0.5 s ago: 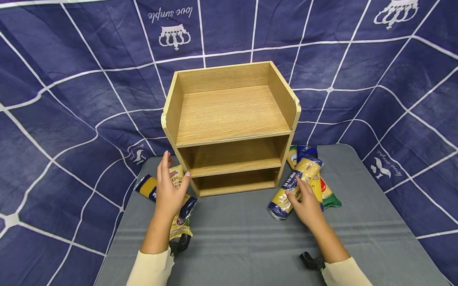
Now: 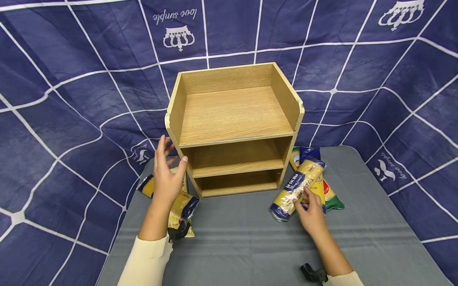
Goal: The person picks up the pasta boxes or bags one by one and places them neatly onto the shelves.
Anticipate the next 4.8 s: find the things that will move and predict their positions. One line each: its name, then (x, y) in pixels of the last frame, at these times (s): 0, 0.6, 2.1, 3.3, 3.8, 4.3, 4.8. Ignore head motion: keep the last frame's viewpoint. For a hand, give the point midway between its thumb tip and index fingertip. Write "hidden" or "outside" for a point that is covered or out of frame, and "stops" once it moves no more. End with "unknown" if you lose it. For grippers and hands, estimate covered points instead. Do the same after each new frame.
yellow and blue La Sicilia spaghetti bag: (297, 189) (297, 189) (295, 188) (291, 187) (292, 186) (293, 183) (300, 180)
left hand: (169, 147) (166, 130) (170, 125) stops
right hand: (300, 196) (300, 204) (291, 199) (299, 199) (298, 195) (301, 194) (307, 189)

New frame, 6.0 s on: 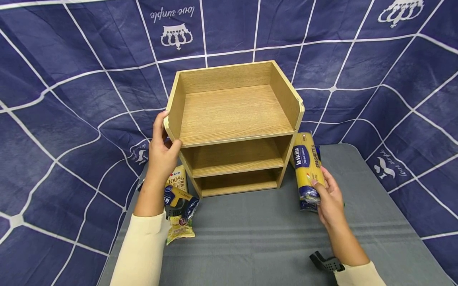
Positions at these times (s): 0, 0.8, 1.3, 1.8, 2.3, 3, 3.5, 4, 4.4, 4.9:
yellow and blue La Sicilia spaghetti bag: (308, 169) (310, 158) (313, 149) (315, 142) (317, 131) (319, 118) (321, 112) (318, 108) (305, 111) (294, 114)
right hand: (317, 174) (320, 165) (325, 158) (328, 149) (331, 140) (335, 128) (340, 123) (337, 121) (325, 123) (313, 129)

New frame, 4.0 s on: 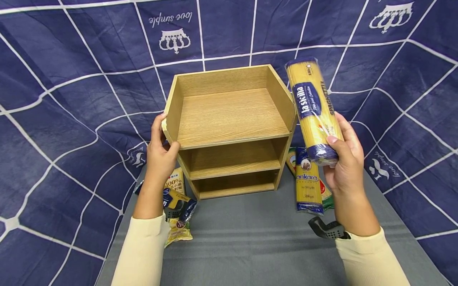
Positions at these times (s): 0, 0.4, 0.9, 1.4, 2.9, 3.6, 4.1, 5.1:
yellow and blue La Sicilia spaghetti bag: (313, 110) (300, 113) (289, 116) (283, 120) (276, 130) (276, 130) (275, 128) (271, 117)
right hand: (331, 122) (320, 125) (308, 131) (302, 134) (295, 144) (293, 154) (292, 149) (283, 137)

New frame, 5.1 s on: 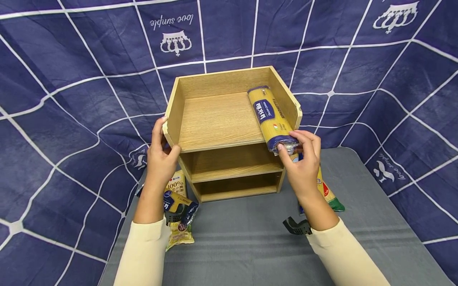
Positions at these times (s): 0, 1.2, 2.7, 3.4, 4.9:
yellow and blue Ankara spaghetti bag: (318, 181) (318, 181) (318, 181) (318, 181) (306, 186)
right hand: (285, 139) (287, 139) (303, 175) (314, 190) (314, 205)

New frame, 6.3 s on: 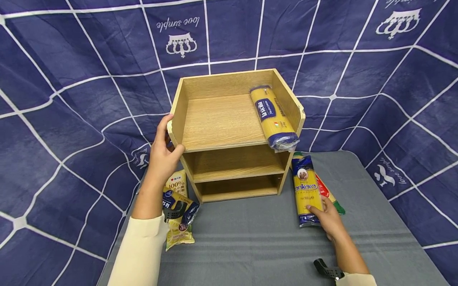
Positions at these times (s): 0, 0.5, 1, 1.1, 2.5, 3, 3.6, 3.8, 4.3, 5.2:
yellow and blue Ankara spaghetti bag: (307, 191) (307, 189) (308, 185) (308, 183) (311, 169) (313, 159) (316, 148) (317, 144) (321, 134) (323, 123)
right hand: (312, 203) (311, 200) (313, 196) (313, 195) (316, 182) (320, 174) (324, 162) (326, 158) (331, 150) (335, 141)

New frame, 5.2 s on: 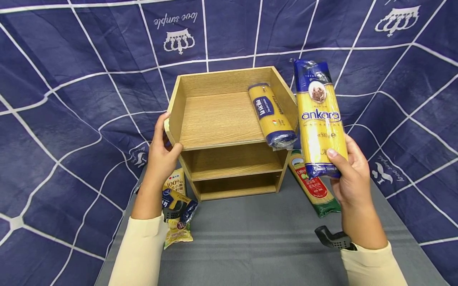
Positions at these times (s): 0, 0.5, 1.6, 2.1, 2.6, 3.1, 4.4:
yellow and blue Ankara spaghetti bag: (321, 121) (299, 125) (262, 138) (255, 140) (252, 138) (253, 137) (249, 128)
right hand: (333, 140) (313, 143) (272, 150) (266, 145) (262, 153) (255, 160) (252, 155)

